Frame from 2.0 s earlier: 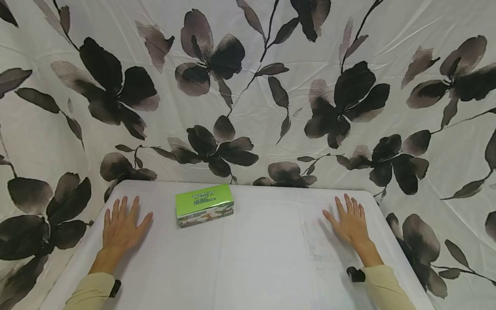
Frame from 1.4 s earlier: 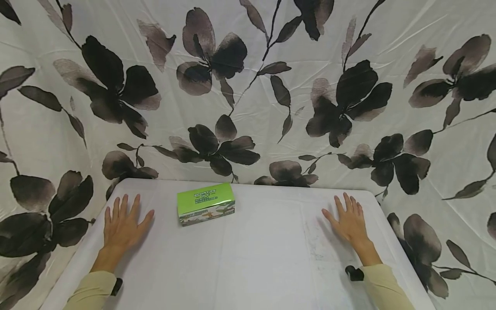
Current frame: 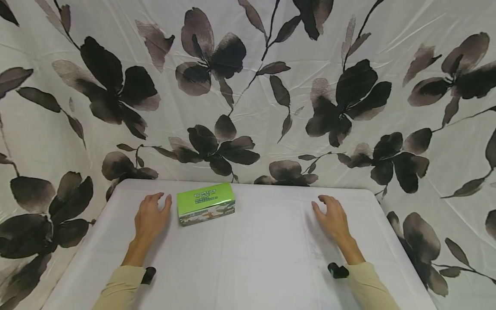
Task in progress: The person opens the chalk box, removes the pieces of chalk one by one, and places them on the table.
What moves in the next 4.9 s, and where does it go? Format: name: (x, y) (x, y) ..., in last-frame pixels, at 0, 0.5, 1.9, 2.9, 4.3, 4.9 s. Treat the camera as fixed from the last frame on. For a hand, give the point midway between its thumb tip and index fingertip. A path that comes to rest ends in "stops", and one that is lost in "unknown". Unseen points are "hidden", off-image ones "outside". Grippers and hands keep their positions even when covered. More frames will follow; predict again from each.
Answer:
green-lidded chalk box: (205, 204) (206, 204) (227, 209) (247, 214) (252, 228) (253, 236)
left hand: (160, 195) (171, 193) (198, 196) (217, 199) (220, 213) (221, 220)
right hand: (307, 200) (300, 200) (276, 201) (264, 200) (270, 214) (273, 221)

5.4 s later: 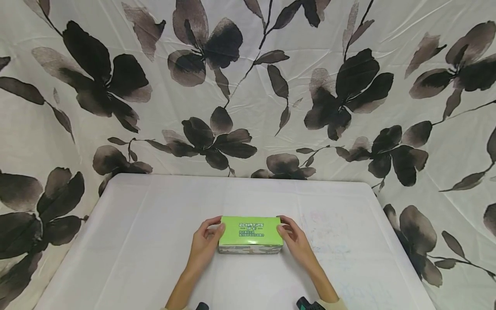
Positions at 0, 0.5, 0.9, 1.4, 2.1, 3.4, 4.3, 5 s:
left hand: (217, 220) (220, 223) (224, 229) stops
right hand: (270, 220) (270, 219) (258, 220) (243, 231) (244, 232) (250, 223) (272, 221) (274, 213)

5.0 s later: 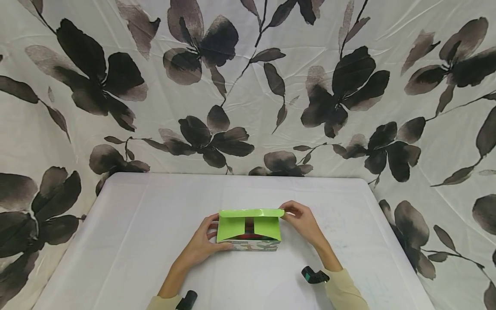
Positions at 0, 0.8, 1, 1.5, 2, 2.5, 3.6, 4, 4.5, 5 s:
left hand: (221, 228) (222, 226) (222, 226) (221, 227) (217, 223) (221, 222) (225, 228) (217, 227) (211, 227) (207, 237)
right hand: (272, 211) (268, 200) (267, 201) (266, 208) (268, 206) (262, 216) (265, 225) (278, 222) (286, 223) (288, 226)

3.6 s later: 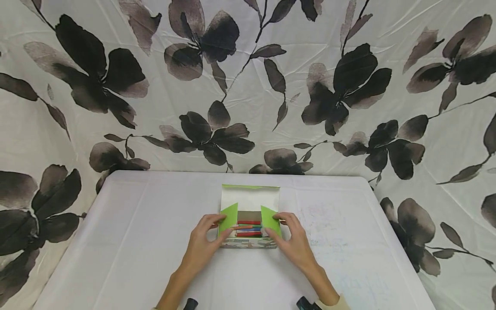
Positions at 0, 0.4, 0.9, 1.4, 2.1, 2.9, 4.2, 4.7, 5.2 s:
left hand: (223, 223) (215, 223) (208, 223) (204, 232) (207, 235) (210, 235) (215, 212) stops
right hand: (262, 222) (276, 219) (283, 221) (286, 225) (278, 233) (280, 233) (263, 234) (254, 221) (244, 223)

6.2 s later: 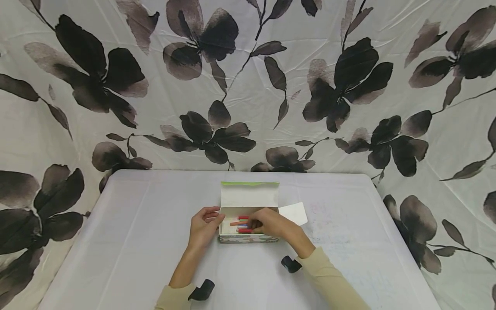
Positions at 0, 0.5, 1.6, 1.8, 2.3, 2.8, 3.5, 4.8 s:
red chalk stick: (249, 231) (250, 225) (288, 189) (296, 187) (304, 195) (311, 205) (311, 209) (311, 209)
right hand: (243, 229) (244, 225) (283, 189) (290, 188) (296, 193) (303, 203) (304, 198) (253, 207)

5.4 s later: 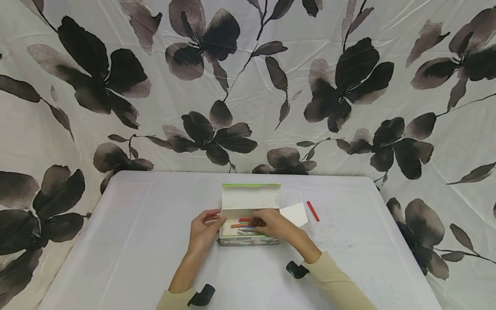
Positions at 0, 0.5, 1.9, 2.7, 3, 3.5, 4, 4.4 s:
white chalk stick: (250, 231) (251, 231) (266, 211) (294, 196) (305, 193) (316, 198) (320, 206) (320, 210)
right hand: (244, 226) (242, 228) (258, 209) (286, 194) (298, 191) (309, 196) (313, 202) (312, 207)

